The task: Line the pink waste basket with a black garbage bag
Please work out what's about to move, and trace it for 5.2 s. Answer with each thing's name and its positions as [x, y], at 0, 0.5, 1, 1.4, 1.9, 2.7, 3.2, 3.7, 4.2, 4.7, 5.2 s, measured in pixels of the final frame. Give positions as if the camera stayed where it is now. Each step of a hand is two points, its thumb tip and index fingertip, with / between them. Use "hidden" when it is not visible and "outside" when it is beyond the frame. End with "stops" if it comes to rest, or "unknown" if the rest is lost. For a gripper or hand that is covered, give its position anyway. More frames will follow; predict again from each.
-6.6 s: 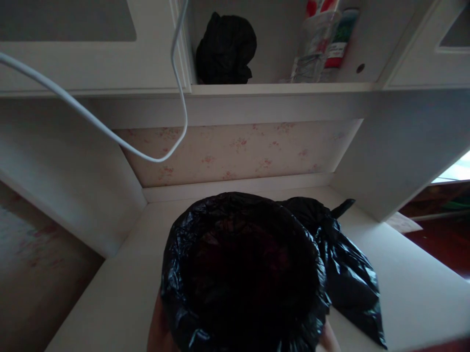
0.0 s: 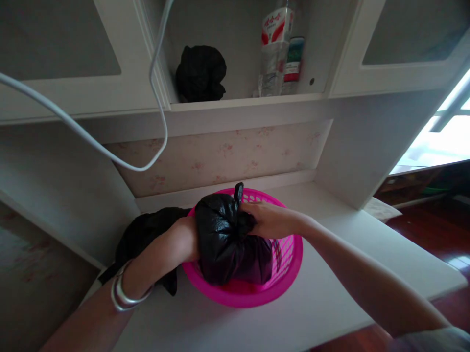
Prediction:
black garbage bag with trash: [229, 242] [236, 250] [230, 246] [230, 250] [233, 254] [236, 256] [230, 235] [247, 240] [250, 254] [254, 276] [235, 234]
right hand: [247, 231]/[238, 223] [255, 230]/[238, 226] [257, 229]/[242, 222] [240, 238]/[236, 224] [249, 220]/[244, 225] [240, 246]/[235, 227] [279, 215]/[277, 217] [309, 228]/[311, 224] [303, 253]/[269, 240] [273, 268]/[257, 262] outside

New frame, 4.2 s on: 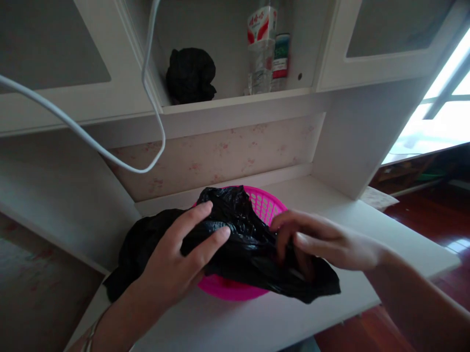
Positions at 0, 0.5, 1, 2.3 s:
black garbage bag with trash: [246, 246] [249, 266] [231, 228] [237, 258]
left hand: [200, 239]/[224, 231] outside/[227, 290] [253, 311]/[272, 300] [198, 286]/[192, 241]
right hand: [295, 242]/[265, 232] [269, 259]/[253, 254] outside [280, 221]/[275, 203]

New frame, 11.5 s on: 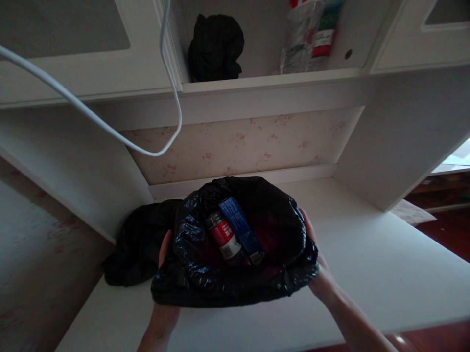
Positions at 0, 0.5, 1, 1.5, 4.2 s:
black garbage bag with trash: [236, 242] [235, 237] [229, 220] [223, 245] [259, 260]
left hand: [177, 250]/[167, 231] [166, 238]/[173, 223] [180, 199]/[172, 187] [222, 210]/[223, 181] [196, 292]/[201, 280]
right hand: [293, 247]/[298, 215] [301, 216]/[289, 201] [265, 176]/[265, 166] unknown

